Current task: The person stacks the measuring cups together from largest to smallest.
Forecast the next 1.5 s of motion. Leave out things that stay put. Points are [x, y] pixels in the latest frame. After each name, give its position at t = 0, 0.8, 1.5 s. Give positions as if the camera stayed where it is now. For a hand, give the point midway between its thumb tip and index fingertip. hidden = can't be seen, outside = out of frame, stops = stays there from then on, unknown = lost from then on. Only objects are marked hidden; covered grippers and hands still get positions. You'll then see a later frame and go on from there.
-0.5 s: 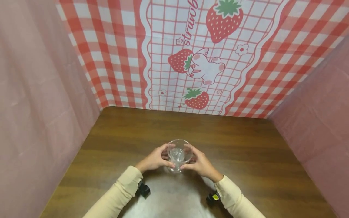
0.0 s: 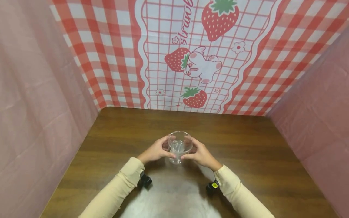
clear glass footed dessert cup: [179, 146] [180, 138] [181, 138]
left hand: [179, 146] [182, 138] [181, 138]
right hand: [186, 146] [188, 138] [189, 138]

